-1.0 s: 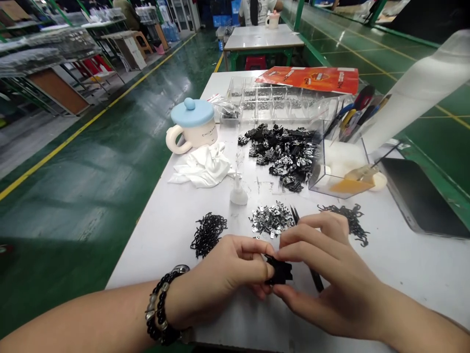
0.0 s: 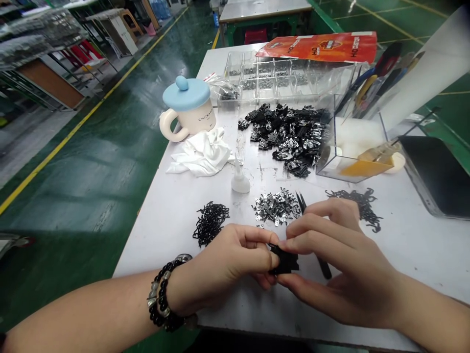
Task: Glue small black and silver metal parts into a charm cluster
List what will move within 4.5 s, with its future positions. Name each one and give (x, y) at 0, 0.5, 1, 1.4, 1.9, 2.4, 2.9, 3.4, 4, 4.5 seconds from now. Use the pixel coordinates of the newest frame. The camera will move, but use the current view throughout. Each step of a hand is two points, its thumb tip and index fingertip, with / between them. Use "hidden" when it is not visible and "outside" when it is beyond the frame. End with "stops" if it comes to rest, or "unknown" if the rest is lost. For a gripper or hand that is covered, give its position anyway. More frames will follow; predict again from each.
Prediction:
black metal charm: (283, 261) (284, 260) (284, 260) (284, 260) (280, 262) (284, 276) (290, 281) (284, 266) (286, 260) (289, 262)
left hand: (283, 264)/(287, 258) (282, 267)/(288, 259) (283, 265)/(288, 257) (282, 267)/(288, 260) (276, 273)/(281, 265) (271, 279)/(287, 265) (268, 281)/(287, 273) (284, 274)/(283, 263) (286, 263)/(286, 256) (290, 264)/(288, 252)
right hand: (285, 267)/(293, 256) (284, 264)/(292, 256) (284, 264)/(290, 254) (284, 266)/(293, 257) (291, 270)/(294, 264) (298, 275)/(293, 268) (299, 279)/(298, 273) (291, 277)/(290, 257) (292, 266)/(292, 249) (295, 268)/(296, 250)

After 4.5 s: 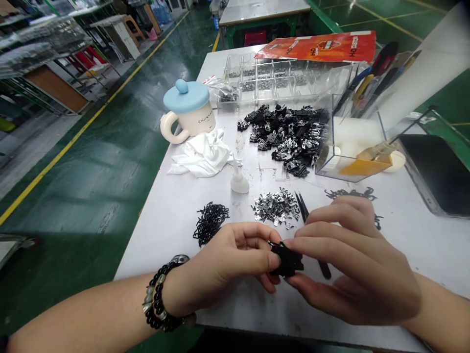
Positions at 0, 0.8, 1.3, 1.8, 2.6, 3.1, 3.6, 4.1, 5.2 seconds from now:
black metal charm: (286, 260) (284, 261) (424, 201) hidden hidden hidden hidden hidden hidden
black and silver metal charm: hidden hidden hidden hidden (285, 222) (271, 243) (275, 246) (276, 250) (279, 249)
small white glue bottle: (239, 181) (239, 181) (239, 181) (239, 181) (239, 181) (239, 181) (229, 172) (417, 209) hidden
left hand: (287, 262)/(286, 251) (289, 265)/(283, 258) (297, 259)/(300, 247) (291, 266)/(283, 262) (281, 246)/(270, 220) (277, 242)/(277, 227) (278, 263)/(278, 230) (279, 267)/(275, 240) (284, 265)/(277, 240)
right hand: (293, 266)/(293, 248) (292, 268)/(291, 253) (447, 214)/outside outside (297, 227)/(298, 222) (262, 186)/(267, 164) (230, 178)/(239, 171) (447, 215)/(398, 210) unknown

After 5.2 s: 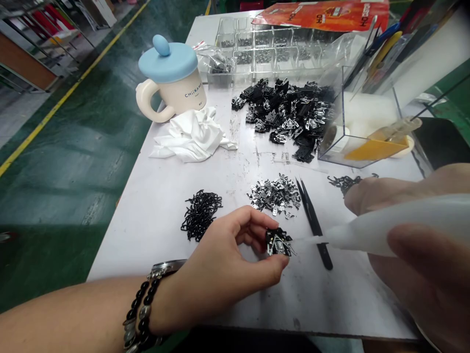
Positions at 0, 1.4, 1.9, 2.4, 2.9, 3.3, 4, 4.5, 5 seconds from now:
black and silver metal charm: (279, 242) (279, 242) (279, 243) (279, 243) (282, 248) (280, 245) (286, 255) (285, 254) (283, 248)
small white glue bottle: hidden hidden hidden (274, 167) (239, 150) stops
tiny silver metal part: hidden hidden hidden hidden hidden hidden (289, 216) (293, 222) (298, 222)
left hand: (285, 260)/(276, 232) (285, 258)/(277, 230) (286, 258)/(278, 231) (286, 261)/(277, 233) (286, 267)/(281, 235) (284, 266)/(281, 232) (294, 282)/(287, 237) (291, 281)/(285, 234) (284, 268)/(288, 230)

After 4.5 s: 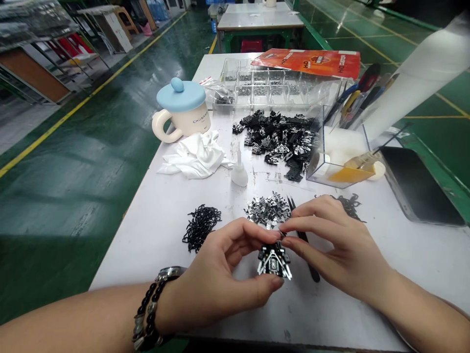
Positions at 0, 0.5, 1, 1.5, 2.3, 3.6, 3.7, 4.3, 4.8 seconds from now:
black and silver metal charm: (274, 262) (273, 258) (272, 253) (273, 252) (274, 250) (273, 255) (270, 252) (272, 264) (276, 264)
tiny silver metal part: (282, 235) (286, 235) (292, 247) (283, 247) (281, 245) (290, 245) (293, 240) (289, 235) (288, 235)
left hand: (278, 286)/(274, 245) (274, 276)/(276, 242) (271, 269)/(275, 237) (273, 267)/(277, 235) (279, 269)/(271, 232) (276, 272)/(270, 240) (275, 266)/(270, 237) (275, 292)/(267, 247) (277, 290)/(271, 248)
right hand: (288, 236)/(283, 231) (293, 238)/(285, 233) (290, 253)/(291, 244) (286, 256)/(285, 248) (283, 251)/(285, 245) (295, 245)/(295, 246) (299, 241)/(297, 242) (292, 241)/(295, 239) (296, 238)/(289, 233)

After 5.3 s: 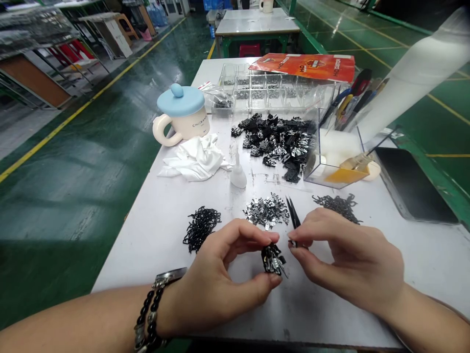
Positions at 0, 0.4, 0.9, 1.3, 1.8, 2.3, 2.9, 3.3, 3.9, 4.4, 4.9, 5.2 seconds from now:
tiny silver metal part: (292, 243) (293, 256) (284, 258) (284, 258) (281, 257) hidden hidden hidden hidden hidden hidden hidden
right hand: (297, 248)/(290, 241) (293, 262)/(288, 255) (285, 261)/(280, 254) (283, 260)/(281, 255) (282, 259)/(281, 258) (283, 257)/(282, 261) (279, 259)/(277, 258) (280, 260)/(278, 259) (280, 251)/(280, 259) (280, 251)/(279, 260) (280, 256)/(277, 262) (283, 259)/(280, 268)

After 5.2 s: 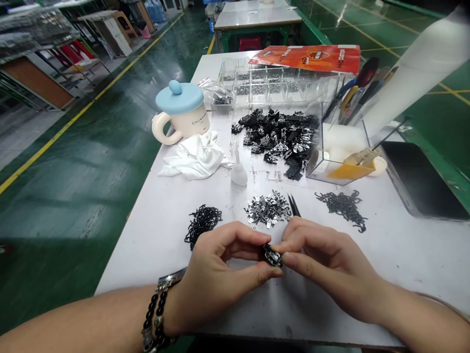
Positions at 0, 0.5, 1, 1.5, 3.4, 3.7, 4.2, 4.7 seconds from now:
black and silver metal charm: (272, 256) (268, 245) (263, 229) (268, 229) (266, 241) stops
black tweezers: (302, 230) (302, 230) (302, 230) (302, 230) (302, 230) (305, 238) (356, 237) (337, 224)
left hand: (279, 275)/(266, 246) (274, 263)/(270, 235) (266, 239)/(265, 216) (267, 239)/(263, 219) (264, 242)/(254, 226) (264, 240)/(247, 227) (264, 245)/(246, 232) (267, 246)/(247, 233)
right hand: (284, 258)/(281, 267) (301, 266)/(275, 253) (290, 274)/(272, 235) (283, 277)/(270, 240) (327, 223)/(303, 222) (313, 228)/(292, 230) (349, 235)/(365, 226) (308, 236)/(317, 230)

